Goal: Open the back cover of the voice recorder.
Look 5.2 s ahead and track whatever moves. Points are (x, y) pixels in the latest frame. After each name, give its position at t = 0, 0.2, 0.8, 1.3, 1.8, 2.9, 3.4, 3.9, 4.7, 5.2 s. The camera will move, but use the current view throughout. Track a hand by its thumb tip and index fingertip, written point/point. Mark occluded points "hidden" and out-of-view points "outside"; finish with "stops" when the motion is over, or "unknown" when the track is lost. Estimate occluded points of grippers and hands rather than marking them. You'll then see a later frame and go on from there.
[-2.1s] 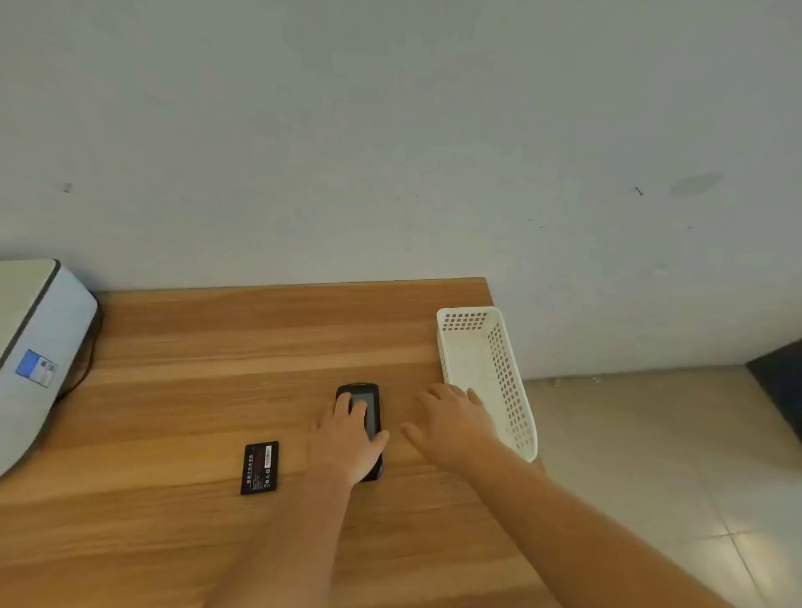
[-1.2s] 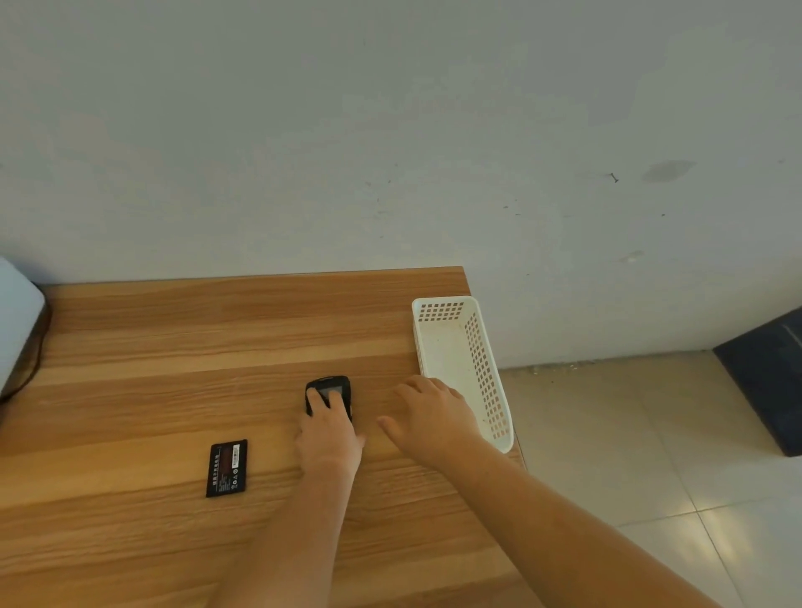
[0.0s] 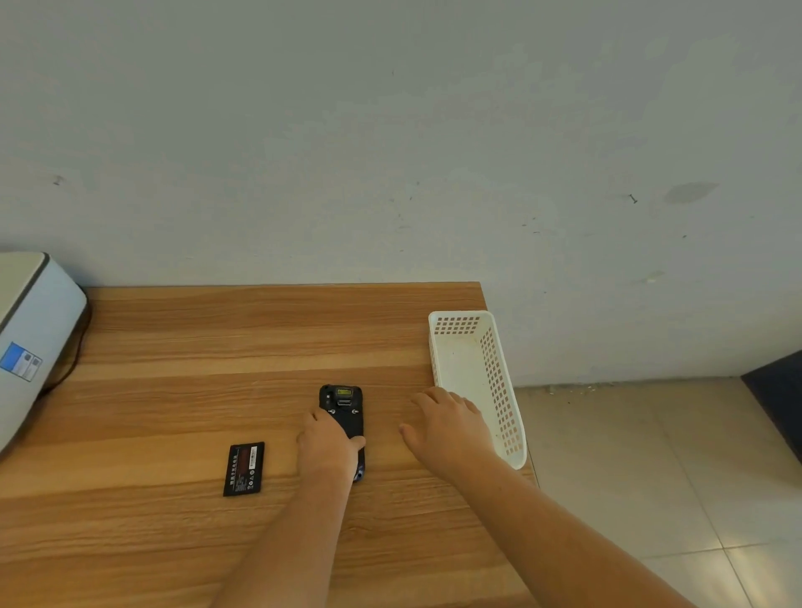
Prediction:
left hand: (364, 438)/(320, 415) (366, 433)/(326, 420) (336, 414)/(309, 404) (326, 438)/(316, 423) (325, 409)/(323, 391) (330, 405)/(335, 397) (330, 406)/(331, 402) (330, 404)/(331, 402) (331, 405)/(332, 402) (331, 397)/(332, 397)
right hand: (401, 419)/(414, 392) (402, 417)/(413, 394) (367, 419)/(376, 399) (352, 435)/(364, 422) (364, 406)/(373, 385) (359, 405)/(360, 400) (358, 405)/(359, 399) (358, 401)/(358, 397) (363, 411)/(367, 406) (358, 405)/(361, 401)

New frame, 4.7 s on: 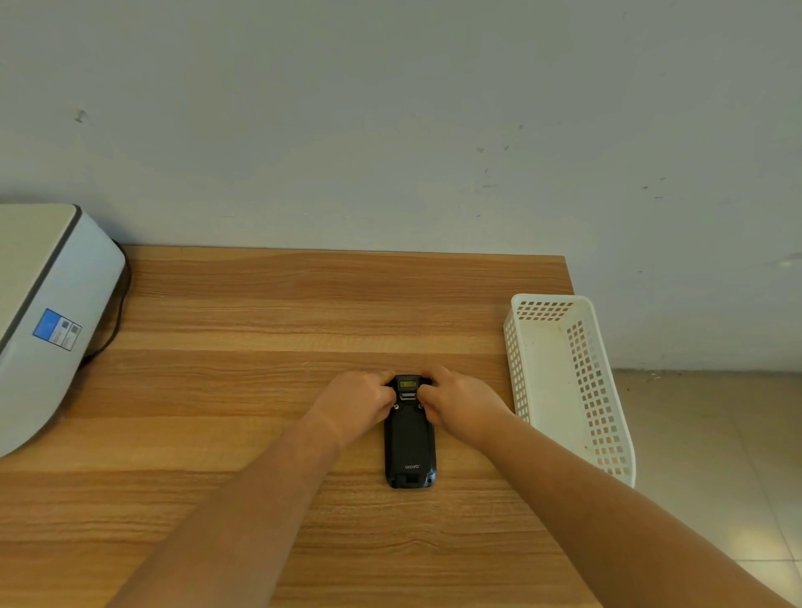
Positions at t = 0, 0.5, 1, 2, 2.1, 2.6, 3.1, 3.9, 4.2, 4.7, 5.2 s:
left hand: (393, 399)/(392, 393) (394, 390)/(393, 388) (391, 397)/(397, 389) (392, 392)/(396, 388) (392, 391)/(396, 387) (390, 390)/(395, 386) (376, 441)/(372, 423) (348, 430)/(348, 415) (345, 431)/(344, 415) (340, 428)/(339, 407) (342, 428)/(339, 407)
right hand: (429, 407)/(434, 402) (424, 401)/(426, 394) (424, 398)/(426, 393) (424, 395)/(422, 391) (423, 393)/(420, 388) (422, 390)/(421, 388) (390, 432)/(408, 398) (374, 448)/(407, 395) (376, 444)/(409, 393) (377, 440)/(409, 396) (389, 436)/(420, 391)

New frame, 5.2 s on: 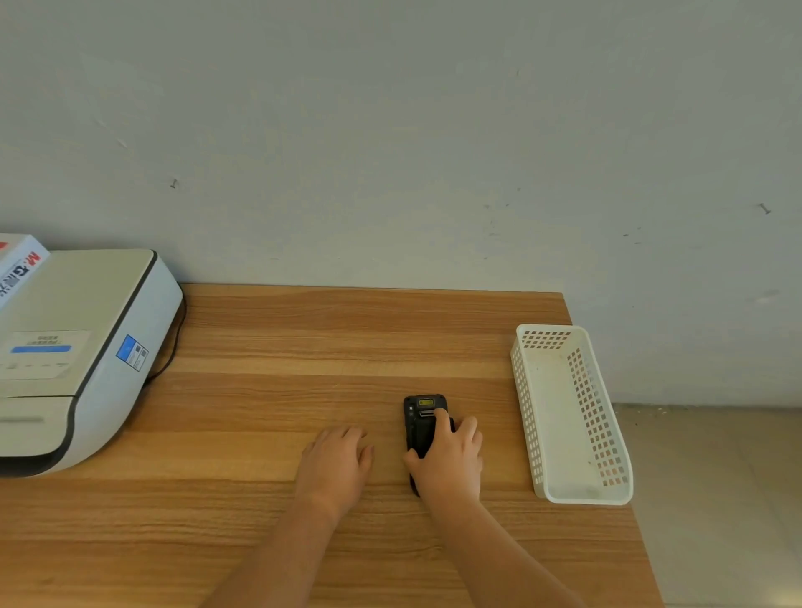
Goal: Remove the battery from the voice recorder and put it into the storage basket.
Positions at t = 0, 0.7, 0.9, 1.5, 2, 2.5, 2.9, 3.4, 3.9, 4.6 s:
black back cover: (429, 450) (486, 445) (484, 459) stops
left hand: (372, 439)/(368, 422) (394, 435)/(389, 420) (394, 440)/(389, 423) (392, 439)/(384, 422) (382, 438)/(377, 423) (380, 440)/(376, 424) (382, 441)/(377, 423) (384, 442)/(380, 428) (387, 431)/(380, 426) (378, 428)/(364, 427)
right hand: (413, 447)/(439, 408) (469, 446)/(494, 415) (464, 458)/(488, 434) (464, 443)/(484, 420) (415, 463)/(426, 421) (424, 470)/(425, 420) (430, 471)/(420, 425) (427, 471)/(422, 431) (414, 456)/(424, 424) (412, 460)/(432, 428)

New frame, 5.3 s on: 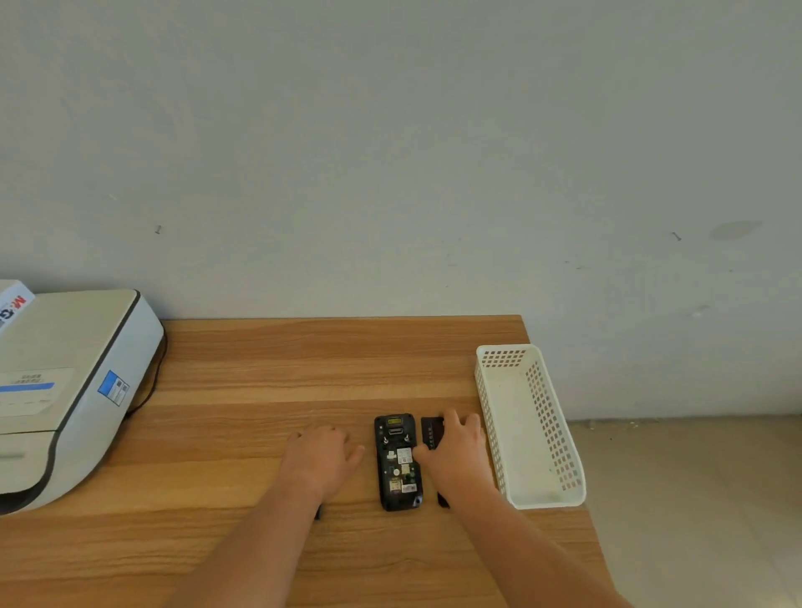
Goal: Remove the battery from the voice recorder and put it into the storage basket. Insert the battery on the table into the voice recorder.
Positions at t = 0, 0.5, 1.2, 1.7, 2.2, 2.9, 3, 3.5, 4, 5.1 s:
flat black labeled battery: (312, 501) (312, 501) (312, 501) (312, 501) (312, 501) (312, 501) (312, 501) (304, 496) (309, 478) (397, 468)
flat black labeled battery: (436, 439) (521, 417) (517, 435) (513, 445) stops
left hand: (363, 442)/(345, 444) (384, 448)/(365, 446) (377, 458)/(359, 449) (376, 458)/(360, 453) (375, 442)/(358, 445) (317, 451)/(307, 449) (309, 458)/(300, 456) (298, 520)/(314, 462) (310, 498)/(317, 440) (403, 490)/(401, 452)
right hand: (421, 442)/(442, 413) (504, 419)/(527, 391) (505, 440)/(519, 417) (500, 445)/(512, 429) (504, 403)/(517, 382) (411, 442)/(417, 419) (411, 454)/(416, 426) (413, 463)/(418, 435) (419, 461)/(423, 432) (433, 461)/(436, 440)

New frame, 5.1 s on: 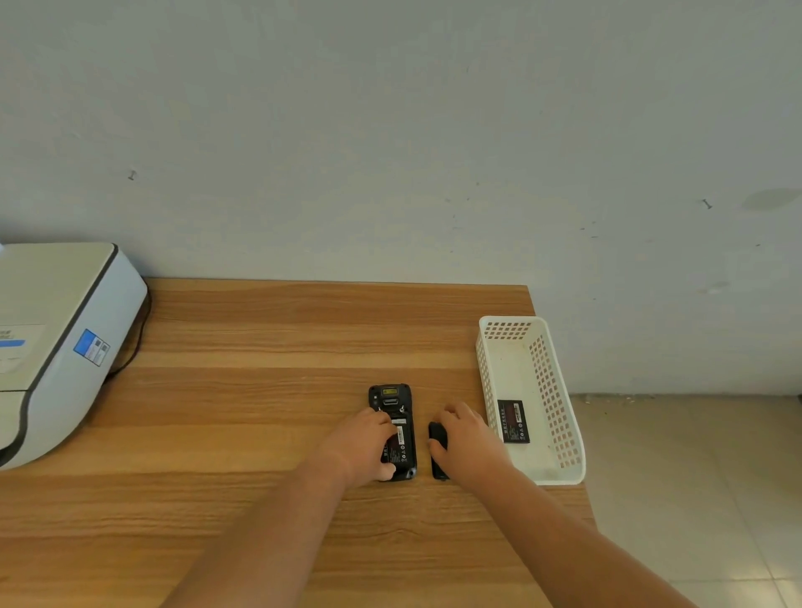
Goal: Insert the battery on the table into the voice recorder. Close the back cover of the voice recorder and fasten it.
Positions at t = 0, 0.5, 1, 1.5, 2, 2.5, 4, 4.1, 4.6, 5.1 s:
black back cover: (445, 451) (445, 451) (445, 451) (445, 451) (445, 451) (449, 450) (394, 434) (394, 435) (394, 444) (394, 449)
left hand: (397, 462)/(396, 423) (397, 453)/(396, 419) (388, 451)/(389, 417) (387, 452)/(389, 416) (384, 444)/(382, 407) (368, 444)/(359, 415) (351, 440)/(343, 414) (353, 439)/(346, 413) (355, 442)/(346, 417) (365, 444)/(356, 417)
right hand: (429, 434)/(434, 413) (429, 438)/(432, 421) (414, 462)/(404, 434) (417, 471)/(401, 440) (445, 440)/(438, 406) (447, 470)/(443, 413) (391, 413)/(378, 398) (391, 413)/(379, 398) (390, 421)/(377, 405) (388, 426)/(383, 408)

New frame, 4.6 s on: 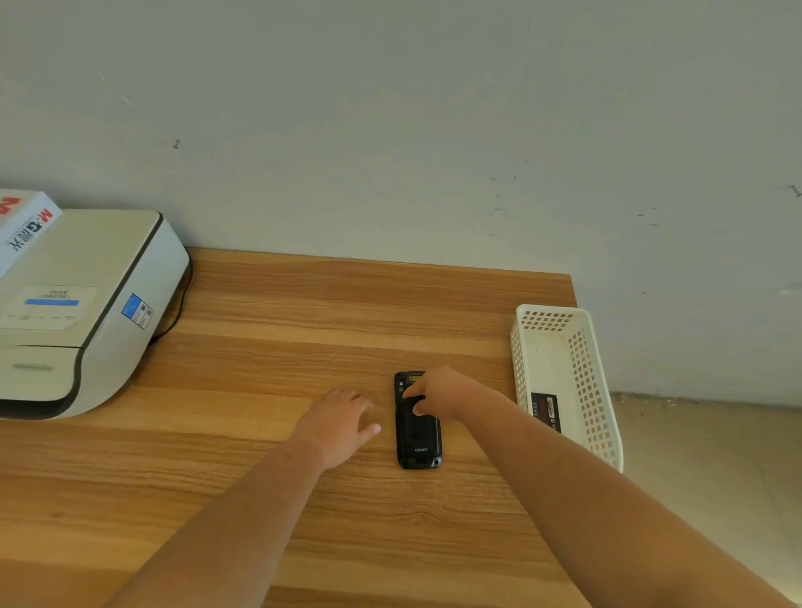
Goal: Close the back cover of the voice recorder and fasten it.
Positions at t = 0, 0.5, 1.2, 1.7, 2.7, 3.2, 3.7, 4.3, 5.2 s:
left hand: (381, 423)/(373, 397) (391, 425)/(383, 398) (404, 442)/(408, 403) (401, 435)/(409, 404) (412, 426)/(408, 401) (411, 404)/(413, 388) (415, 404)/(414, 389) (412, 404)/(413, 388) (407, 408)/(410, 389)
right hand: (417, 405)/(404, 388) (415, 410)/(411, 392) (433, 428)/(430, 401) (434, 430)/(429, 404) (424, 424)/(424, 406) (429, 408)/(425, 390) (428, 407)/(423, 390) (425, 412)/(423, 390) (425, 414)/(423, 390)

